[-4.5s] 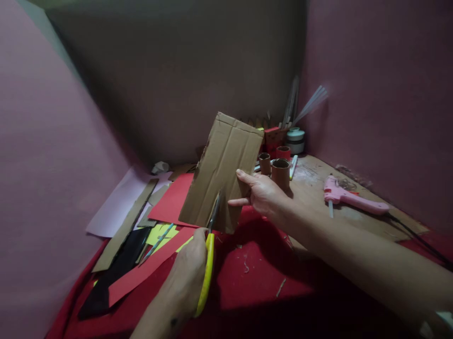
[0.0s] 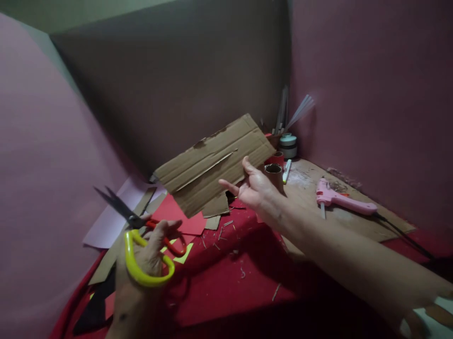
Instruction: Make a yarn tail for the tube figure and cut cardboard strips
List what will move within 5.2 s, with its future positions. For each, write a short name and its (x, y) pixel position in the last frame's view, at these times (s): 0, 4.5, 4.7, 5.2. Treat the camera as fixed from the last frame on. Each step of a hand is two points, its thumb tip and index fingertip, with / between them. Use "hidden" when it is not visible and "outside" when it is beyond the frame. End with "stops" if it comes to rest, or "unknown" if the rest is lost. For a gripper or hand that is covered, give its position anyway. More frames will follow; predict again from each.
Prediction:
scissors with yellow and red handles: (138, 228) (213, 227) stops
brown cardboard piece: (214, 165) (227, 167) stops
left hand: (174, 217)/(159, 218) (212, 241)/(214, 234) (211, 251)/(211, 231) (212, 242)/(215, 230)
right hand: (241, 159)/(240, 158) (229, 196)/(237, 173) stops

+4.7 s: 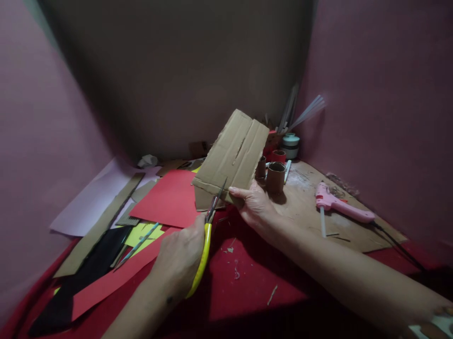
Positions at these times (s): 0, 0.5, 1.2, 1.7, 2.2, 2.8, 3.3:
scissors with yellow and red handles: (209, 222) (208, 222) (211, 221) (213, 218) (212, 215) stops
brown cardboard piece: (232, 158) (233, 160) (233, 160) (234, 156) (238, 147) (236, 154) (234, 157)
left hand: (204, 248)/(205, 226) (205, 238)/(209, 226) (210, 237)/(213, 224) (212, 236)/(210, 223) (220, 228)/(223, 224) (210, 224)/(212, 223) (213, 222)/(212, 223)
right hand: (231, 191)/(242, 167) (231, 192)/(240, 167) (231, 196)/(239, 172) (230, 196)/(240, 172) (231, 193)/(238, 175) (230, 199)/(237, 173) (229, 200)/(234, 177)

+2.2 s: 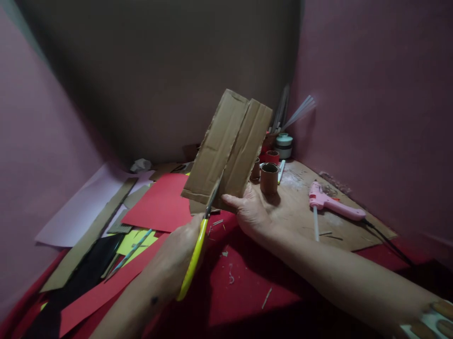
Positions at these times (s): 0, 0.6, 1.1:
brown cardboard piece: (229, 150) (228, 157) (226, 160)
left hand: (213, 233)/(217, 229) (204, 229)/(206, 227) (207, 227)/(206, 227)

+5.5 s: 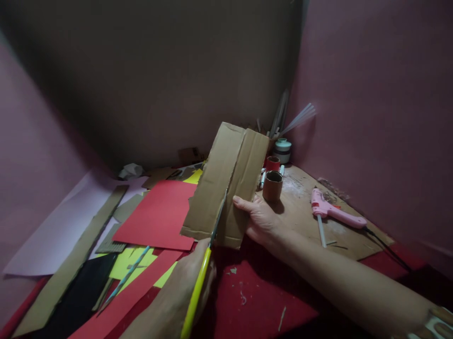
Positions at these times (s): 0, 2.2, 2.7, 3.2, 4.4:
scissors with yellow and red handles: hidden (211, 250) (210, 248) (210, 246) (174, 231)
brown cardboard piece: (227, 185) (250, 194) (249, 198) (246, 204) (284, 236)
right hand: (233, 199)/(233, 189) (230, 220)/(231, 209) (242, 195)/(234, 198) (241, 196)/(235, 198) (233, 228)/(226, 214)

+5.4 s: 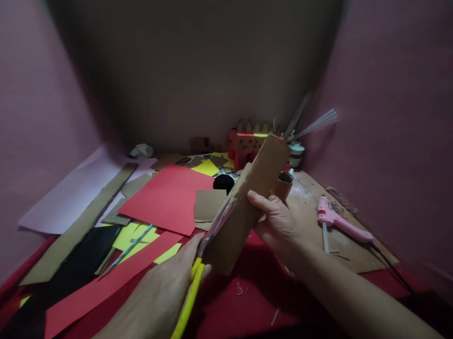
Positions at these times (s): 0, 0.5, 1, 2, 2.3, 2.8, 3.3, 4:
scissors with yellow and red handles: (200, 238) (208, 251) (210, 249) (179, 214) (180, 208) (167, 214) stops
brown cardboard piece: (246, 202) (249, 205) (249, 206) (237, 225) (240, 227) (277, 225) (246, 228) (239, 256)
brown cardboard strip: (243, 175) (243, 175) (243, 175) (243, 175) (243, 175) (237, 201) (207, 169) (253, 177)
right hand: (249, 192)/(248, 183) (250, 196)/(252, 188) (249, 197)/(252, 189) (246, 197)/(245, 191) (247, 196)/(245, 194) (264, 187)/(260, 185) (245, 196)/(242, 190) (251, 179)/(247, 174)

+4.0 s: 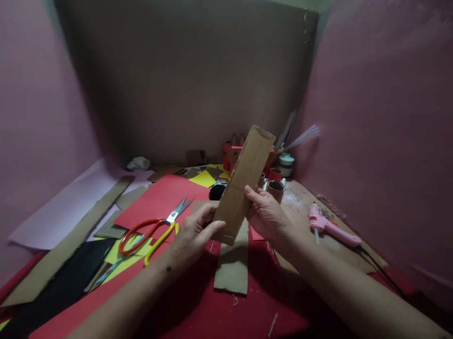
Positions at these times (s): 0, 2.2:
brown cardboard strip: (244, 185) (256, 213)
right hand: (243, 187)/(240, 183) (245, 208)/(243, 207)

